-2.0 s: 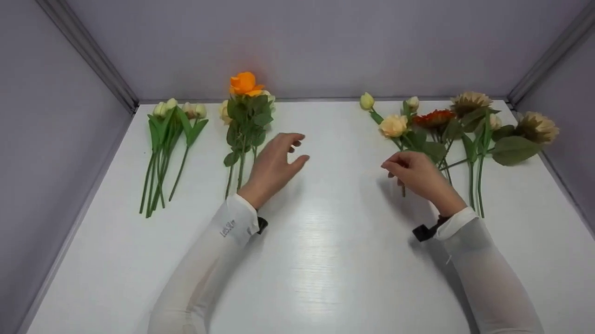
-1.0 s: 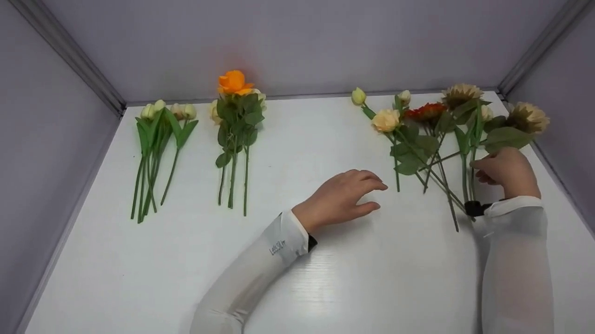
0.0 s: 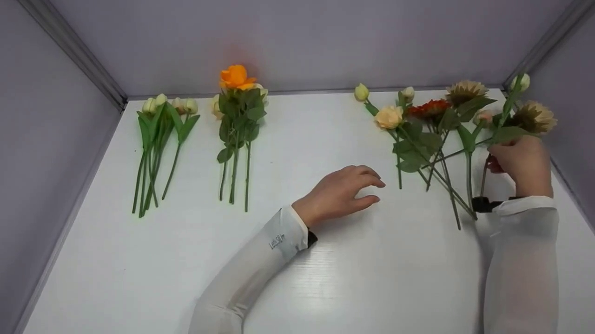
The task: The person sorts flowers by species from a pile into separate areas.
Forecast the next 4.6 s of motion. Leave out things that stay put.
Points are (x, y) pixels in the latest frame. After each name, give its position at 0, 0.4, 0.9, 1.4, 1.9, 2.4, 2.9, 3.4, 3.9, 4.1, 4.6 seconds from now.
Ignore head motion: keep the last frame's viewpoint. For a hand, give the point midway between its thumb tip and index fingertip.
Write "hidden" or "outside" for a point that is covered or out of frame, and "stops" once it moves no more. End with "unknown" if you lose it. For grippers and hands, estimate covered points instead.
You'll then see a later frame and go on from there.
white tulip: (459, 120) (438, 97) (348, 132) (345, 134) (247, 106) (164, 129) (166, 133) (166, 139) stops
left hand: (380, 191) (362, 158) (350, 149) (348, 150) (249, 128) (162, 151) (165, 151) (246, 130) (361, 175) (383, 185) (389, 195)

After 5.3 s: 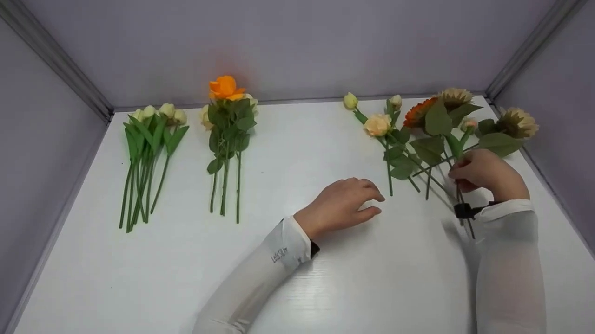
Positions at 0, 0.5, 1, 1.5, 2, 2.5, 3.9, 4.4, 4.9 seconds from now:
red-orange sunflower: (446, 158) (472, 128) (411, 119) (382, 131) (344, 131) (326, 145) (327, 150) stops
peach rose: (412, 162) (412, 162) (412, 162) (412, 162) (412, 162) (412, 162) (412, 162) (411, 163) (415, 148)
left hand: (380, 204) (378, 199) (371, 182) (366, 185) (339, 179) (325, 182) (355, 183) (367, 202) (364, 200)
right hand: (449, 173) (465, 149) (404, 138) (374, 151) (382, 142) (382, 143) (422, 155) (415, 167) (419, 157)

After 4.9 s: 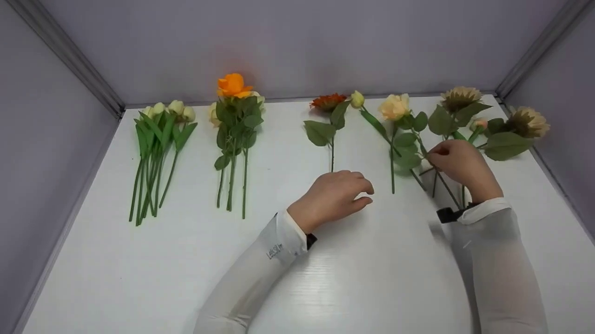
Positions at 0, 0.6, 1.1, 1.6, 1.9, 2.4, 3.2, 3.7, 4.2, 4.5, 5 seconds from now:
peach rose: (421, 146) (413, 127) (385, 139) (377, 139) (335, 136) (261, 146) (264, 150) stops
left hand: (369, 197) (364, 184) (365, 178) (356, 179) (323, 171) (257, 171) (257, 175) (278, 159) (344, 175) (363, 181) (358, 181)
right hand: (426, 155) (408, 137) (380, 149) (375, 150) (375, 150) (373, 151) (371, 152) (407, 136) (395, 169) (398, 179) (410, 183)

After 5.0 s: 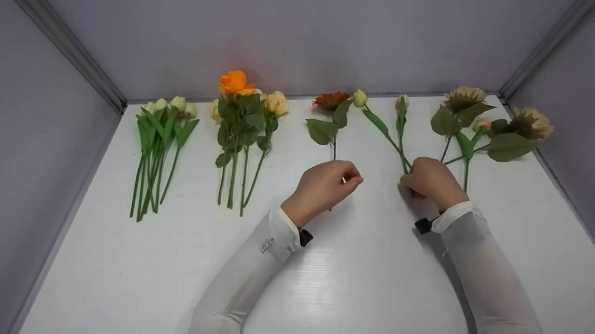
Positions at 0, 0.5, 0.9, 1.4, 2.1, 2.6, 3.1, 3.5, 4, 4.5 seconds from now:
small pink tulip: (402, 142) (402, 132) (346, 133) (329, 144) (265, 138) (175, 144) (176, 146) (178, 149) stops
left hand: (360, 180) (351, 163) (337, 141) (331, 142) (268, 141) (174, 148) (171, 157) (172, 159) stops
right hand: (412, 183) (407, 165) (365, 179) (351, 192) (346, 186) (345, 187) (345, 187) (344, 188) (345, 188) (349, 184)

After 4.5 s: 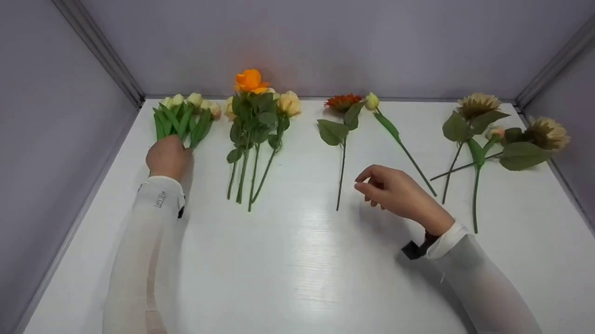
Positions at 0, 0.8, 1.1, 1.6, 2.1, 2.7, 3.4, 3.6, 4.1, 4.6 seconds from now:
yellow tulip: (400, 142) (400, 142) (400, 142) (400, 141) (405, 145) (413, 135) (341, 135) (335, 139) (330, 138) (251, 108)
left hand: (189, 154) (271, 129) (335, 157) (378, 189) (377, 188) (369, 177) (342, 139) (341, 141) (336, 140) (259, 120)
right hand: (357, 185) (422, 144) (427, 148) (421, 171) (428, 183) (424, 174) (364, 184) (360, 187) (356, 184) (358, 178)

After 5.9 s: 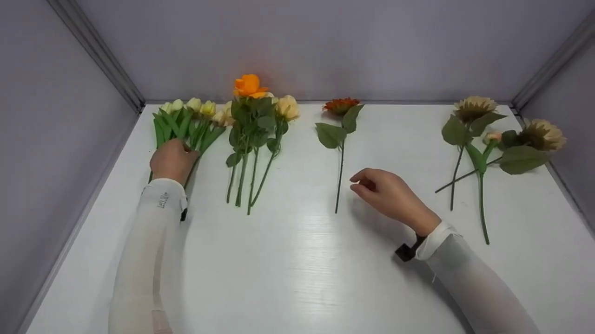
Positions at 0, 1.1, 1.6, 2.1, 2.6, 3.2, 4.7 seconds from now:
cream and pink tulip: (481, 177) (481, 177) (481, 177) (479, 177) (486, 157) (379, 122) (183, 146)
left hand: (196, 153) (347, 167) (397, 199) (396, 205) (389, 192) (375, 168) (185, 161)
right hand: (352, 184) (459, 152) (482, 181) (482, 188) (479, 162) (382, 135) (307, 180)

